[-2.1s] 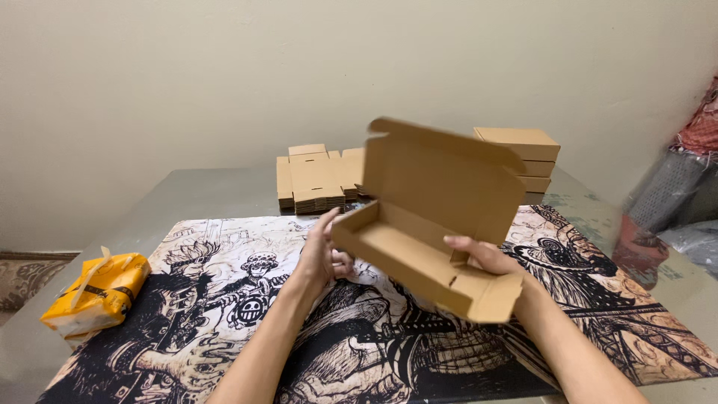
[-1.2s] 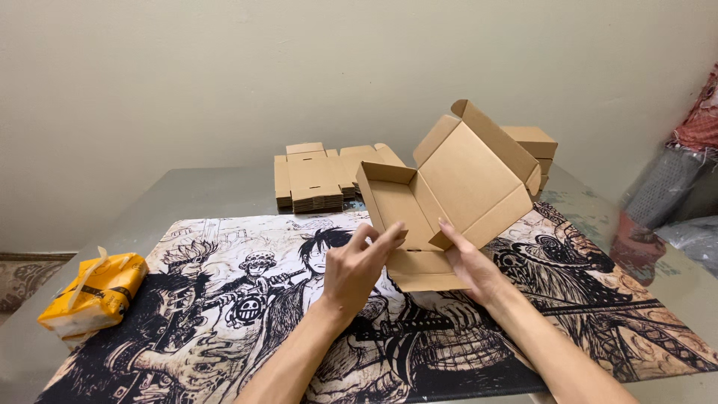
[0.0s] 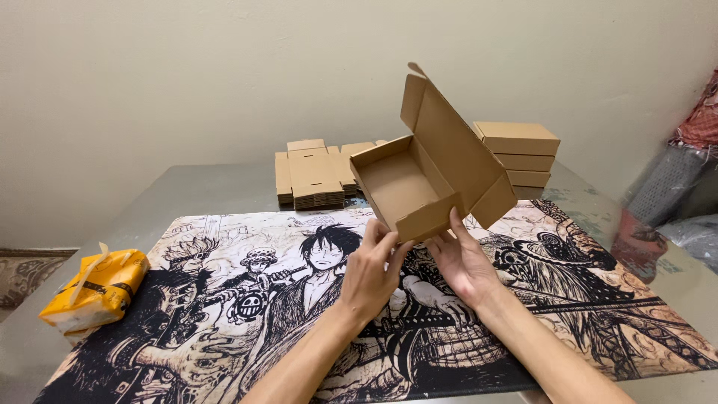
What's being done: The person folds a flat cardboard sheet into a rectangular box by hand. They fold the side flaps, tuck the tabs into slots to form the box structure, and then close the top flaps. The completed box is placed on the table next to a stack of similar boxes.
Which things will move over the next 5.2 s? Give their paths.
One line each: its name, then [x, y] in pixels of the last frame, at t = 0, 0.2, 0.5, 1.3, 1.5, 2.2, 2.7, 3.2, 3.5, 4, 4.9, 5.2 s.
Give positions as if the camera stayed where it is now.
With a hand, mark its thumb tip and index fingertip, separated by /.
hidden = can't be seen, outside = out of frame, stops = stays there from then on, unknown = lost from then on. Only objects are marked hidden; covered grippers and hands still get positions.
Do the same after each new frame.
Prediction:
brown cardboard mailer box: [429, 180] [436, 180] [424, 191] [424, 198] [424, 201] [451, 215] [445, 207] [448, 207] [422, 188] [411, 194] [430, 228] [429, 228]
left hand: [406, 251]/[407, 249] [422, 257]/[409, 227] [425, 277]/[381, 222] [427, 304]/[415, 248] [438, 301]/[421, 265] [424, 287]/[410, 280] [426, 283]/[416, 281] [424, 282]/[420, 276] [426, 270]/[420, 260] [415, 249]/[403, 242] [367, 238]/[366, 237] [369, 237]/[367, 238]
right hand: [455, 214]/[443, 211] [459, 212]/[442, 216] [442, 227]/[432, 232] [416, 253]/[414, 239] [412, 249]/[419, 232] [418, 246]/[426, 235] [421, 243]/[427, 237] [420, 244]/[426, 242] [429, 224]/[424, 232] [445, 214]/[436, 226] [472, 219]/[467, 228] [496, 247]/[489, 253]

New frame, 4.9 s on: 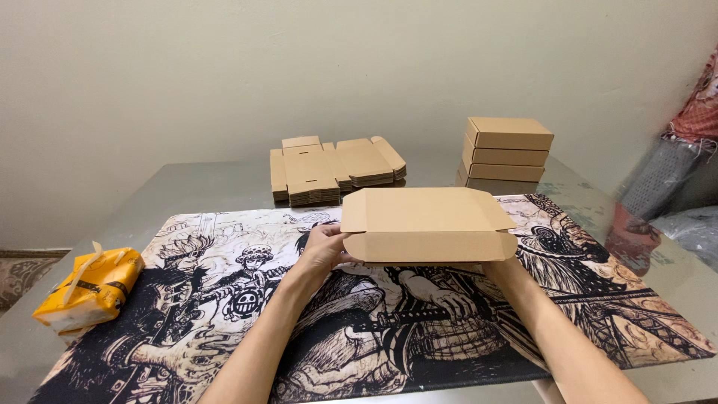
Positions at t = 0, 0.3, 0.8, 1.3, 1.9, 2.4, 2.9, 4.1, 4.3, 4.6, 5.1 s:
brown cardboard mailer box: [426, 224] [426, 224] [418, 228] [408, 230] [404, 233] [411, 231] [420, 229] [408, 228] [417, 229] [420, 230] [428, 207]
left hand: [364, 235]/[363, 235] [366, 234]/[364, 235] [369, 241]/[362, 243] [356, 236]/[356, 246] [354, 255]/[361, 229] [367, 238]/[370, 222] [362, 231]/[363, 239] [351, 228]/[350, 232] [359, 224]/[354, 222] [365, 220]/[340, 201] [383, 225]/[363, 189]
right hand: [468, 214]/[464, 224] [493, 243]/[485, 249] [497, 262]/[488, 264] [489, 257]/[478, 256] [459, 225]/[448, 222] [470, 216]/[449, 208] [473, 220]/[455, 218] [469, 219]/[459, 230] [465, 216]/[457, 229] [462, 214]/[456, 231] [459, 209]/[454, 229]

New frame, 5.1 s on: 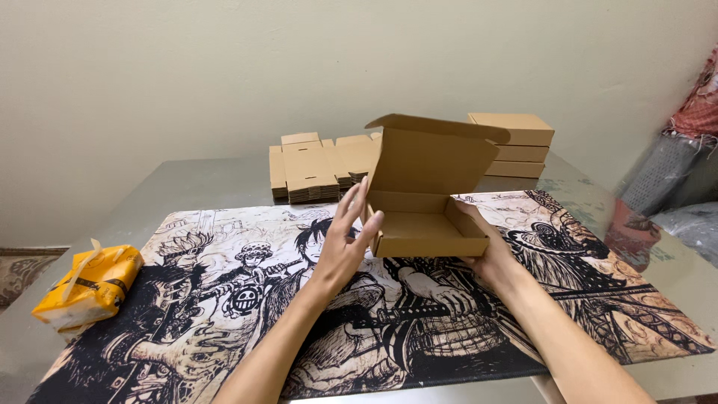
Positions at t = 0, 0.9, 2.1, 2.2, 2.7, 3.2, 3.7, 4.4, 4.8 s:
brown cardboard mailer box: [429, 202] [423, 196] [421, 210] [418, 212] [409, 227] [407, 235] [390, 228] stops
left hand: [384, 219]/[364, 183] [401, 235]/[360, 194] [405, 250]/[367, 223] [402, 247]/[365, 224] [395, 233]/[362, 218] [398, 228]/[366, 215] [385, 215]/[350, 205] [368, 213]/[347, 203] [365, 214]/[344, 200]
right hand: [459, 204]/[454, 224] [477, 197]/[465, 202] [477, 206]/[472, 202] [472, 209]/[467, 202] [463, 212]/[449, 221] [464, 209]/[452, 216] [446, 209]/[445, 198] [438, 215]/[445, 198] [439, 212]/[449, 192]

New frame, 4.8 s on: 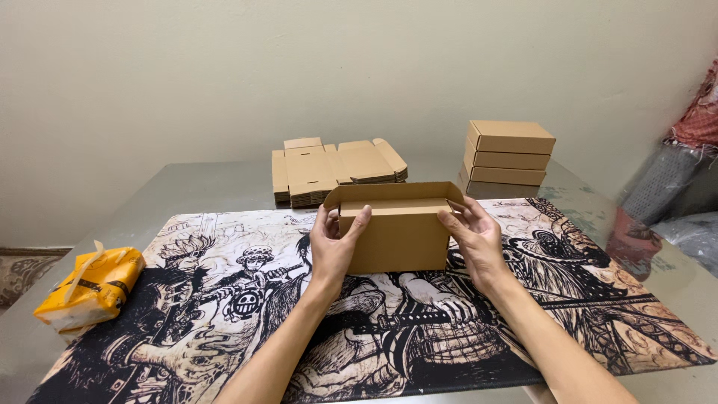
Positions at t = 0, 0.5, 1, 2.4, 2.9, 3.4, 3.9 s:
left hand: [367, 219]/[346, 205] [367, 212]/[338, 184] [363, 215]/[341, 188] [364, 213]/[334, 183] [360, 213]/[333, 184] [370, 215]/[352, 193] [360, 212]/[362, 204]
right hand: [441, 218]/[450, 199] [438, 219]/[449, 198] [434, 220]/[447, 192] [425, 227]/[449, 202] [427, 227]/[443, 201] [432, 224]/[454, 186] [433, 221]/[448, 202]

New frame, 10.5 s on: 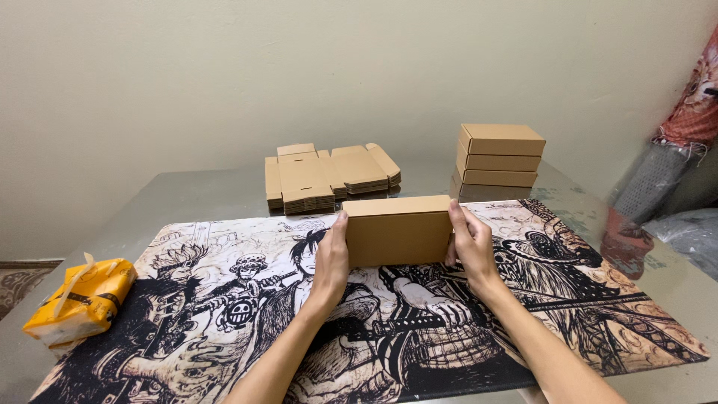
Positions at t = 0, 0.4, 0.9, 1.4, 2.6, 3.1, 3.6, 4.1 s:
brown cardboard mailer box: [398, 231] [400, 223] [399, 222] [403, 218] [430, 229] [417, 230] stops
left hand: [339, 219]/[343, 217] [343, 214]/[345, 213] [347, 218]/[348, 219] [365, 224]/[345, 214] [405, 292]/[392, 206] [415, 286]/[384, 207] [415, 288]/[387, 213] [416, 287]/[391, 216]
right hand: [454, 210]/[439, 220] [460, 207]/[441, 223] [455, 212]/[442, 207] [462, 213]/[448, 204] [479, 206]/[474, 216] [466, 207]/[452, 220] stops

